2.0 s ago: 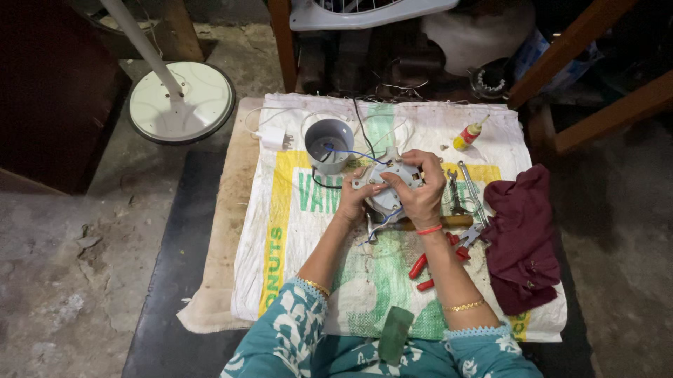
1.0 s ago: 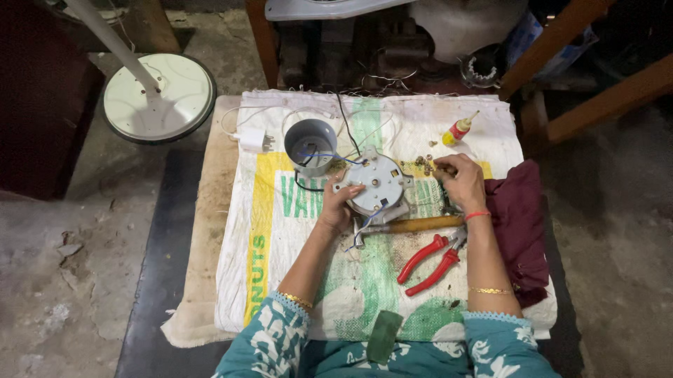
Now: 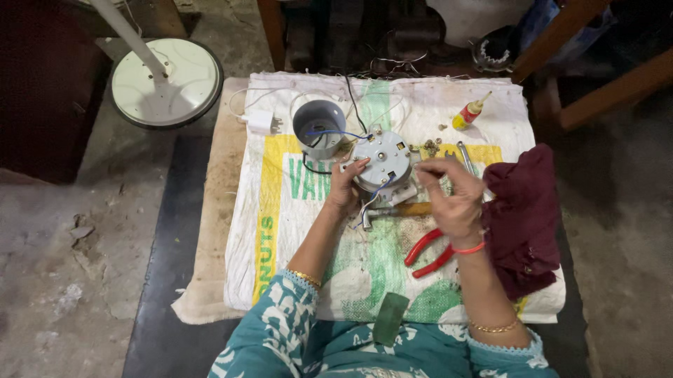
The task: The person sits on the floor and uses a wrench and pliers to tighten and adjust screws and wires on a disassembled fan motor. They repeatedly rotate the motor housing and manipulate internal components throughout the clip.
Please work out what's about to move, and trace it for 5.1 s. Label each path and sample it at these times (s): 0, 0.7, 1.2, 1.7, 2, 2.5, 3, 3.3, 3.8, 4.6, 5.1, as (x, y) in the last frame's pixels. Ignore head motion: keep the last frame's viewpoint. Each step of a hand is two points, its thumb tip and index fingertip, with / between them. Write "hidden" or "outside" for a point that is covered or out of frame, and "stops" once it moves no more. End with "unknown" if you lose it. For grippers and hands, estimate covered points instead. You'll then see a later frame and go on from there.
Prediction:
long metal screw: (417, 166) (391, 192) (385, 185) stops
right hand: (420, 173)/(421, 171) (393, 201)/(397, 199) (384, 189)/(388, 185) (383, 189)/(388, 187) (385, 190)/(388, 185) (381, 188)/(390, 186) (383, 190)/(386, 181) (382, 188)/(389, 185) (382, 193)/(387, 181) (381, 192)/(388, 178) (377, 188)/(390, 188)

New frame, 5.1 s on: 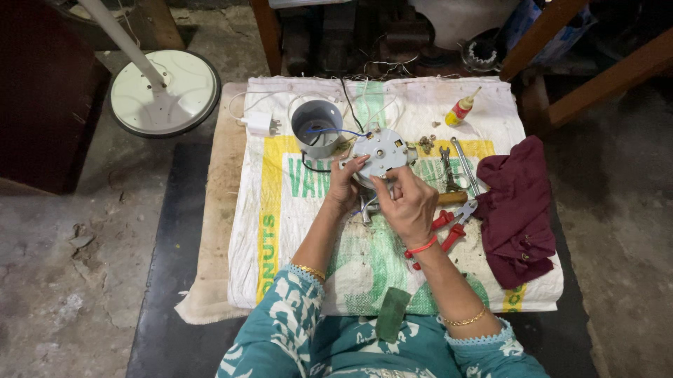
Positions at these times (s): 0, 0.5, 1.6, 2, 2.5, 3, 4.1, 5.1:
right hand: (375, 178)/(388, 178) (378, 178)/(387, 178) (376, 191)/(390, 167) (375, 208)/(382, 166) (380, 186)/(380, 163) (380, 180)/(386, 166) (378, 181)/(381, 162) (380, 180)/(386, 167)

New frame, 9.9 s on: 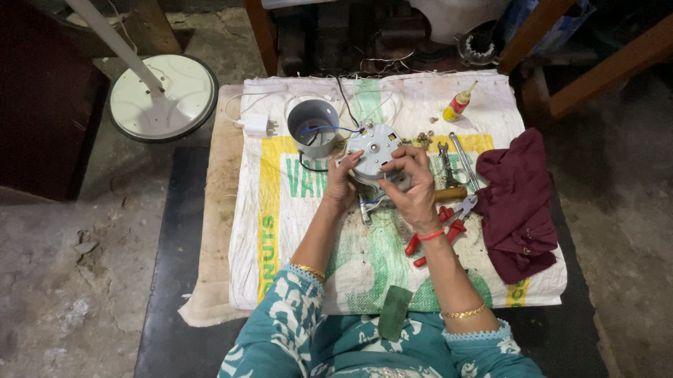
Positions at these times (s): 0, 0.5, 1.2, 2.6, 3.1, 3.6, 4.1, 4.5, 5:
round grey fan motor: (373, 152) (373, 153) (374, 154) (376, 155) (387, 160) (389, 148) (389, 148) (383, 149) (374, 148)
left hand: (355, 158)/(362, 153) (355, 158)/(362, 151) (356, 160)/(363, 153) (357, 160)/(364, 152) (373, 173)/(367, 146) (387, 166)/(372, 121) (406, 173)/(362, 123) (394, 175)/(354, 125) (390, 172)/(338, 128)
right hand: (380, 182)/(384, 169) (380, 184)/(382, 169) (377, 184)/(383, 170) (380, 185)/(386, 174) (416, 164)/(418, 145) (406, 170)/(418, 142) (411, 167)/(416, 142) (426, 154)/(420, 143) (456, 156)/(461, 153)

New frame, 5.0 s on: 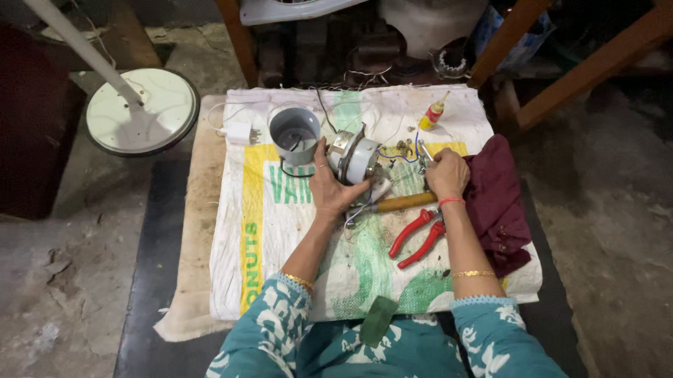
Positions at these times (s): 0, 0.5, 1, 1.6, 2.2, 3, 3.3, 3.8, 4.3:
long silver ring wrench: (433, 163) (455, 177) (410, 170) (402, 161) (401, 164) (397, 188) (398, 181) (402, 156) (401, 157)
left hand: (369, 180)/(319, 139) (367, 179)/(325, 147) (367, 172)/(341, 152) (362, 179)/(342, 158) stops
right hand: (431, 164)/(436, 162) (455, 179)/(449, 181) (391, 170)/(392, 166) (380, 165)/(381, 158) (380, 167)/(379, 163) (373, 179)/(376, 178) (378, 174)/(380, 171) (379, 163)/(376, 155) (377, 163)/(376, 158)

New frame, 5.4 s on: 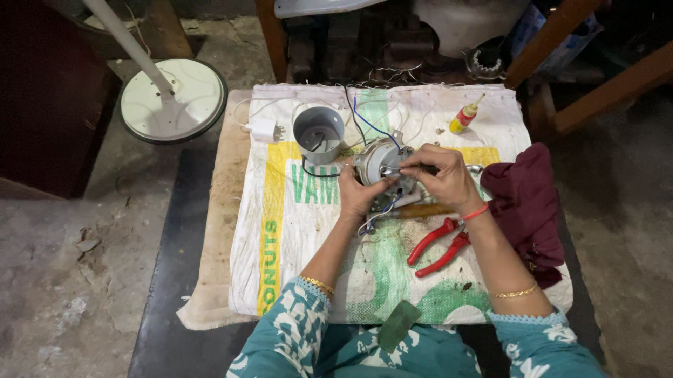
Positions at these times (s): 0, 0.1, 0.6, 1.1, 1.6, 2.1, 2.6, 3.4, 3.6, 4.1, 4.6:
long silver ring wrench: (431, 169) (433, 165) (436, 153) (405, 195) (428, 181) (435, 153) (431, 137) (402, 192) (400, 191) (458, 172) (470, 156)
left hand: (391, 180)/(371, 158) (393, 180)/(371, 158) (394, 180)/(371, 159) (387, 180)/(370, 160) (392, 180)/(371, 161) (392, 180)/(370, 158) (392, 180)/(371, 158) (385, 179)/(369, 157) (385, 179)/(367, 159) (383, 176)/(367, 157) (372, 173)/(365, 162)
right hand: (404, 173)/(403, 165) (406, 170)/(404, 163) (406, 165)/(405, 158) (394, 186)/(398, 188) (410, 176)/(412, 173) (409, 164)/(409, 157) (407, 158)/(407, 146) (391, 186)/(395, 190) (393, 189)/(396, 192) (443, 176)/(441, 172) (439, 171)/(438, 164)

